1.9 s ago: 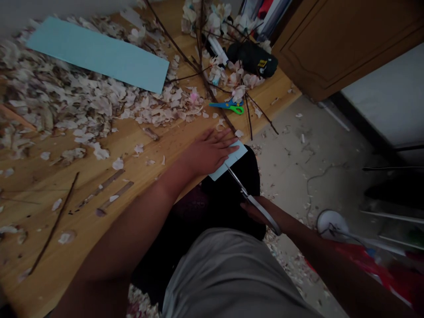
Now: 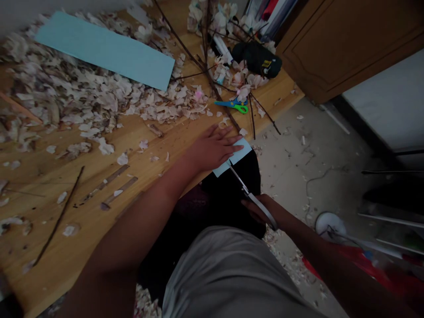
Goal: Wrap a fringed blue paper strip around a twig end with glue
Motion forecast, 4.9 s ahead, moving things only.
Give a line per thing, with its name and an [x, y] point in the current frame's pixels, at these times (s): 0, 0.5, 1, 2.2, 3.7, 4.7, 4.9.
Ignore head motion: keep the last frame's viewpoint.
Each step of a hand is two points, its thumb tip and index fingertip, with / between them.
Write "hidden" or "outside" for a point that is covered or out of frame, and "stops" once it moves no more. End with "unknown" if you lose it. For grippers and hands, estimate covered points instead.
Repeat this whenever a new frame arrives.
small light-blue paper strip: [233, 157] [234, 155] [234, 155] [236, 153] [240, 150] stops
left hand: [231, 154]/[243, 149] [232, 154]/[243, 147] [233, 153]/[244, 147] [235, 151]/[248, 145] [240, 148]/[250, 143] stops

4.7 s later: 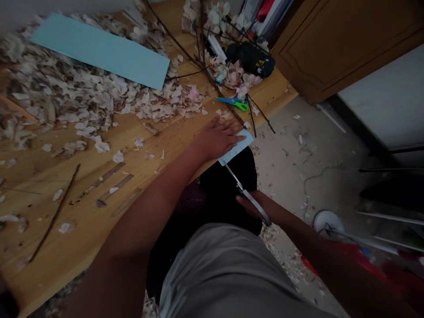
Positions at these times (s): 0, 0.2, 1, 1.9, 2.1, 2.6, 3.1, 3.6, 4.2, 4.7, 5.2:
small light-blue paper strip: [237, 148] [235, 148] [237, 146] [238, 146] [237, 147] [238, 146] [233, 149] [194, 145] [84, 198] [93, 193] [161, 195]
large silver scissors: [246, 193] [246, 194] [246, 193] [248, 193] [247, 193] [246, 192] [268, 202] [253, 165] [216, 138] [207, 137] [211, 136]
left hand: [236, 144]/[245, 138] [235, 144]/[245, 138] [237, 142]/[247, 137] [238, 144]/[247, 137] [238, 143]/[246, 138] [237, 144]/[247, 138] [235, 146]/[242, 142] [180, 148]/[193, 130] [47, 205]/[60, 188] [70, 197]/[57, 180] [147, 208]/[133, 184]
right hand: [235, 198]/[248, 208] [238, 199]/[248, 209] [236, 199]/[246, 208] [237, 198]/[248, 213] [235, 198]/[247, 215] [236, 198]/[249, 214] [255, 208]/[266, 214] [245, 175]/[251, 179] [221, 147]/[219, 137] [217, 140]/[213, 130] [152, 186]/[156, 173]

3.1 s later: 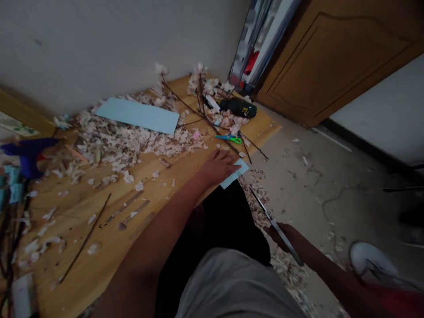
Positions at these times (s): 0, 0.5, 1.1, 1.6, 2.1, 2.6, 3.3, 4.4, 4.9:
small light-blue paper strip: [234, 174] [199, 173] [114, 219] [120, 215] [173, 216] [157, 209] [154, 206] [152, 202] [148, 194]
large silver scissors: [274, 223] [253, 188] [218, 165] [211, 165] [213, 162] stops
blue hot glue gun: [30, 152] [30, 152] [30, 152] [30, 152] [30, 152] [30, 152] [30, 152] hidden [113, 219]
left hand: [234, 171]/[241, 168] [189, 176]/[198, 163] [94, 222]/[100, 211] [108, 216]/[99, 204] [163, 226]/[152, 206] [100, 260]/[96, 244] [97, 263]/[97, 243] unknown
right hand: [261, 230]/[275, 238] [246, 197]/[254, 201] [222, 173]/[221, 164] [219, 167]/[215, 159] [167, 207]/[170, 197] [159, 194]/[161, 191] [159, 204]/[144, 201] [151, 202]/[146, 200] [163, 241]/[147, 212]

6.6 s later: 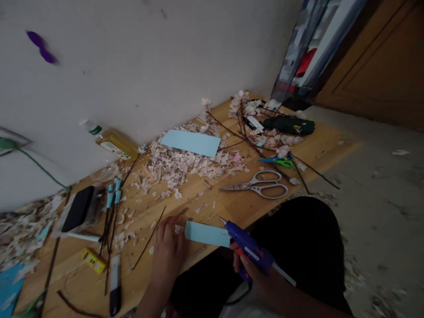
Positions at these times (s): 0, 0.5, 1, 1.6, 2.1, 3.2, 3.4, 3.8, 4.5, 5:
small light-blue paper strip: [207, 234] [211, 237] [202, 225] stops
blue hot glue gun: [249, 248] [244, 252] [258, 252] [241, 231] [220, 208] [221, 207] [221, 208] [222, 210] stops
left hand: [182, 228]/[178, 217] [204, 243]/[204, 223] [201, 217]/[196, 219] [187, 224]/[192, 218] [182, 211]/[191, 209] [192, 216]/[197, 209] stops
right hand: [240, 252]/[233, 253] [237, 255]/[231, 256] [249, 254]/[241, 256] [236, 237]/[235, 248] [214, 215]/[217, 215] [212, 212]/[218, 213] [213, 212]/[218, 215] [213, 214]/[218, 216] [215, 219]/[219, 218] [215, 217]/[220, 219]

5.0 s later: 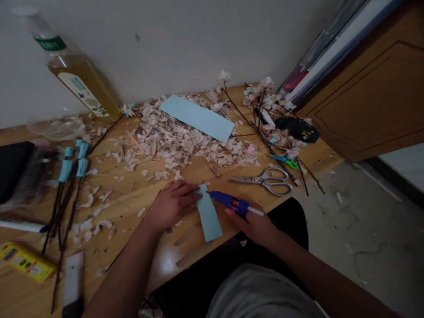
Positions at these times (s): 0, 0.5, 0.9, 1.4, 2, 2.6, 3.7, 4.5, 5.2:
blue hot glue gun: [231, 203] [234, 212] [234, 214] [234, 211] [231, 210] [235, 226] [242, 248] [245, 257] [246, 257]
left hand: [194, 202]/[203, 197] [194, 202]/[202, 196] [193, 201]/[201, 198] [192, 200]/[201, 198] [195, 203]/[203, 198] [196, 203]/[203, 199] [202, 211]/[203, 198] [210, 224]/[198, 220] [212, 228]/[202, 223]
right hand: [227, 209]/[228, 210] [230, 219]/[235, 222] [229, 219]/[234, 223] [228, 217]/[234, 221] [226, 216]/[231, 219] [230, 231]/[236, 234] [239, 256]/[243, 259] [243, 265]/[248, 266] [243, 265]/[250, 264]

